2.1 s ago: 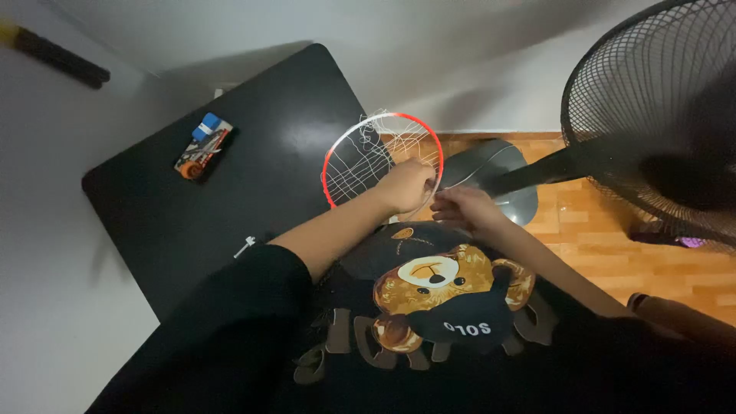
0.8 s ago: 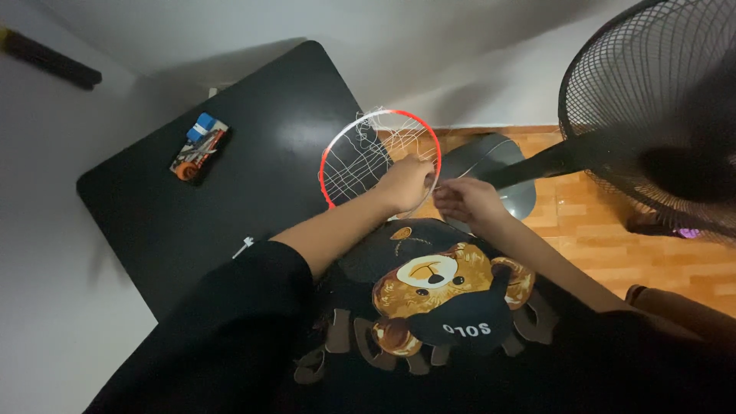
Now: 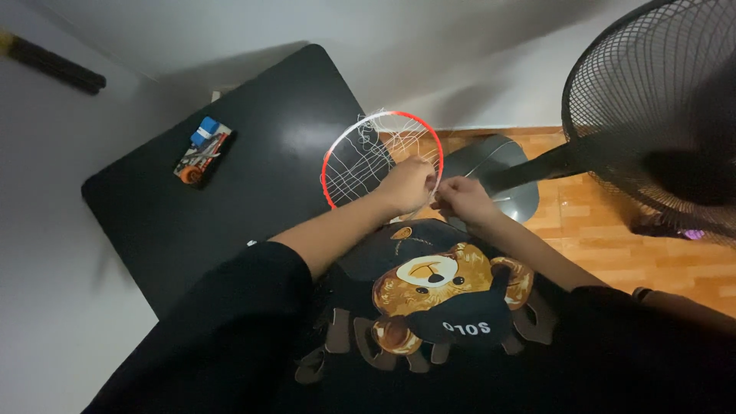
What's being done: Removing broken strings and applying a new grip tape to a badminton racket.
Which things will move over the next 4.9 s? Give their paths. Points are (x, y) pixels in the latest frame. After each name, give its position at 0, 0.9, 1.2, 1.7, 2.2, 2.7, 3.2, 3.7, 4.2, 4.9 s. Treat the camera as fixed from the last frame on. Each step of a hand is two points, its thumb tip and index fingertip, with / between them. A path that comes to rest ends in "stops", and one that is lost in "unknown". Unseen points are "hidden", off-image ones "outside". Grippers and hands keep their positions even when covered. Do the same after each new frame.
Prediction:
white racket string: (375, 131) (376, 129) (379, 129) (404, 136) (394, 133) (390, 126) (388, 127) (373, 114) (372, 113) (365, 107)
left hand: (430, 189)/(429, 185) (446, 173)/(440, 169) (425, 210)/(433, 172) (390, 107)/(384, 111) (371, 110)/(370, 106) (376, 114)/(375, 112) (377, 117)/(365, 118) (363, 73)/(348, 72) (362, 64)/(359, 77) (342, 34)/(334, 51)
right hand: (440, 186)/(437, 196) (447, 177)/(444, 173) (472, 164)/(459, 169) (464, 163)/(449, 167) (466, 170)/(452, 174) (443, 181)/(442, 191) (445, 178)/(442, 185) (442, 183)/(441, 195) (442, 187)/(439, 196) (444, 196)/(447, 198)

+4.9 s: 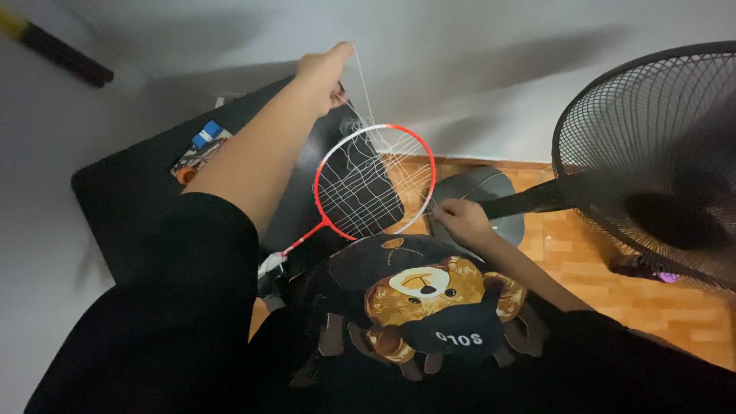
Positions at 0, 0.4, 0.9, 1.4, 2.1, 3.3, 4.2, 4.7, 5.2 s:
red and white badminton racket: (365, 193) (365, 193) (365, 193) (365, 193) (351, 182) (370, 190) (361, 185) stops
white racket string: (367, 120) (361, 121) (358, 114) (347, 122) (363, 135) (437, 171) (363, 132) (364, 130) (367, 138)
left hand: (351, 48)/(342, 64) (334, 19)/(344, 50) (354, 46)/(336, 49) (340, 74)/(334, 82) (420, 220)/(427, 205) (400, 135)/(398, 119) (333, 110)/(330, 115) (351, 112)/(349, 121) (354, 111)/(342, 111)
right hand: (435, 212)/(437, 214) (440, 220)/(445, 225) (449, 237)/(456, 242) (455, 253)/(456, 249) (490, 278)/(497, 275) (450, 186)/(452, 195) (432, 199)/(433, 205) (432, 199)/(434, 203) (436, 201)/(451, 218)

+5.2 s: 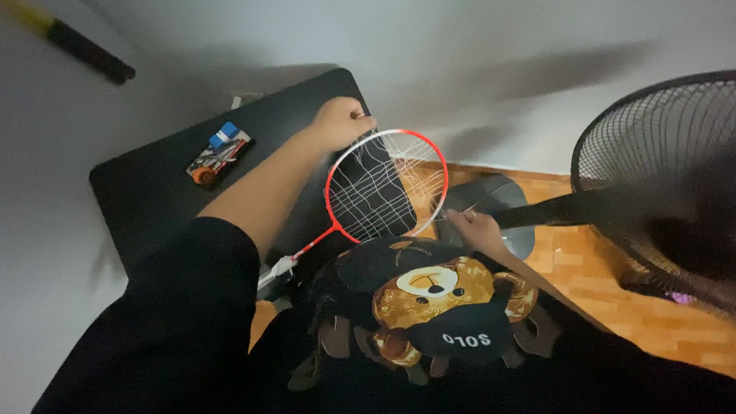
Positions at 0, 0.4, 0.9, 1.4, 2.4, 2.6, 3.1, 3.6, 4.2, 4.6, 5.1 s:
white racket string: (384, 147) (385, 145) (377, 136) (372, 130) (365, 133) (355, 119) (345, 95) (337, 113) (354, 129) (351, 128) (350, 135)
left hand: (373, 121)/(360, 120) (377, 129)/(360, 125) (360, 120)/(354, 122) (366, 109)/(353, 101) (352, 117)/(358, 121) (329, 110)/(337, 106) (289, 12)/(290, 17) (281, 41)/(267, 38) (328, 96)/(326, 102) (323, 109)/(323, 104) (317, 139)/(292, 118)
right hand: (452, 211)/(466, 228) (451, 201)/(455, 209) (445, 190)/(461, 198) (448, 194)/(468, 203) (440, 196)/(457, 203) (441, 199)/(458, 205) (447, 196)/(459, 202) (447, 193)/(460, 204) (439, 201)/(467, 204) (435, 196)/(445, 200) (445, 202)/(451, 198)

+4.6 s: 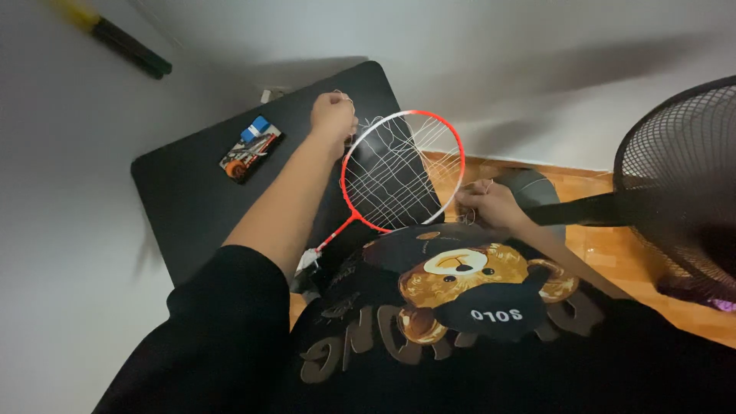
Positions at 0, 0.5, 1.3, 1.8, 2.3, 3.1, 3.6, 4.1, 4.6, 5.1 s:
red and white badminton racket: (392, 183) (392, 186) (397, 187) (405, 184) (368, 152) (361, 123) (363, 120) (361, 128) (369, 126) (349, 126)
white racket string: (375, 127) (374, 134) (468, 204) (484, 210) (484, 181) (487, 192) (481, 181) (426, 131) (430, 107) (396, 100)
left hand: (351, 105)/(352, 100) (346, 132)/(322, 111) (366, 136)/(353, 141) (369, 133)/(359, 137) (325, 116)/(326, 128) (321, 105)/(325, 104) (325, 106)/(303, 91) (310, 70)/(314, 77) (287, 56)/(295, 68) (279, 55)/(287, 64)
right hand: (457, 193)/(467, 198) (467, 201)/(473, 197) (497, 220)/(501, 210) (506, 238)/(516, 232) (541, 241)/(547, 233) (577, 254)/(581, 276) (574, 263)/(581, 285) (450, 143)/(483, 112) (433, 106)/(431, 116) (404, 106)/(405, 108)

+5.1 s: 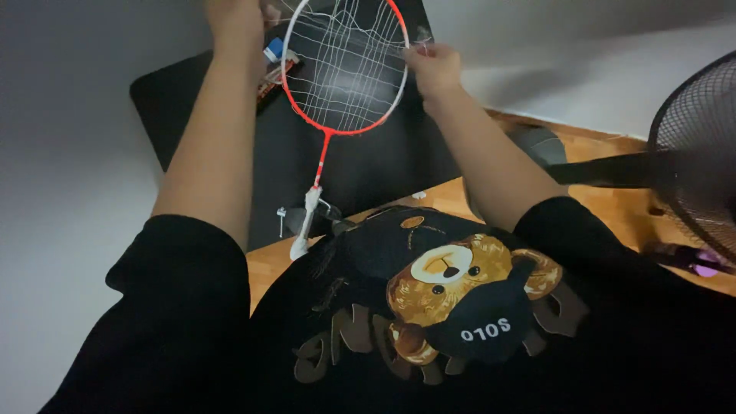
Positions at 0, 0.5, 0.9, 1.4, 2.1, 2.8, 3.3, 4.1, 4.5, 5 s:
red and white badminton racket: (343, 78) (325, 89) (317, 93) (319, 93) (325, 95) (320, 99) (321, 95) (317, 89) (310, 90) (317, 119)
white racket string: (397, 44) (381, 48) (400, 39) (427, 54) (424, 70) (422, 74) (420, 60) (454, 77) (449, 88) (455, 130)
left hand: outside (256, 14)/outside (261, 23)/(258, 7) (285, 53)/(273, 20) (268, 15)/(272, 16) (277, 37)/(274, 28) (277, 31)/(281, 16) (267, 25)/(265, 29) (259, 26)/(255, 27) (416, 99)/(411, 88)
right hand: (406, 54)/(407, 56) (394, 54)/(397, 56) (419, 31)/(422, 43) (475, 26)/(474, 41) (464, 73)/(462, 79) (465, 90)/(471, 100) (534, 42)/(523, 52) (581, 139)/(577, 134) (591, 152)/(584, 150) (569, 134)/(557, 137)

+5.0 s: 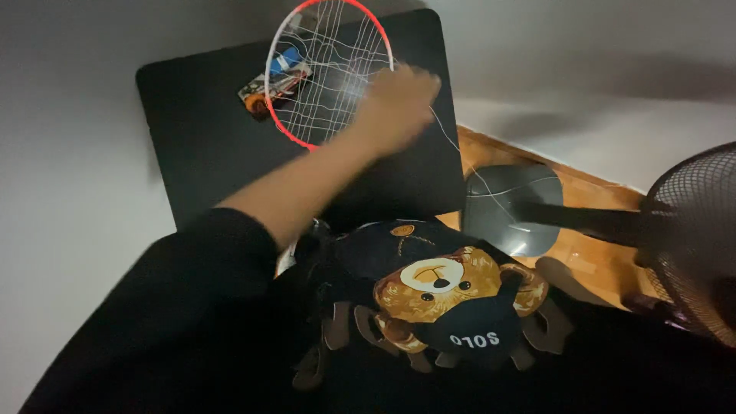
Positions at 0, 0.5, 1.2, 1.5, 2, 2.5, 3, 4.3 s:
red and white badminton racket: (327, 87) (327, 87) (327, 87) (327, 87) (327, 87) (327, 87) (327, 87) (402, 116)
white racket string: (455, 147) (470, 95) (432, 86) (457, 82) (419, 109) (417, 165) (450, 157) (498, 142)
left hand: (424, 108)/(421, 97) (417, 135)/(431, 93) (474, 196)/(485, 181) (410, 167)/(412, 147) (445, 125)/(443, 121) (396, 163)/(404, 169) (326, 209)/(318, 215) (390, 176)/(390, 157)
right hand: (565, 162)/(554, 164) (551, 133)/(539, 138) (466, 96)/(464, 103) (510, 92)/(514, 102) (445, 155)/(447, 163) (514, 123)/(509, 129) (728, 18)/(708, 38) outside/(686, 55)

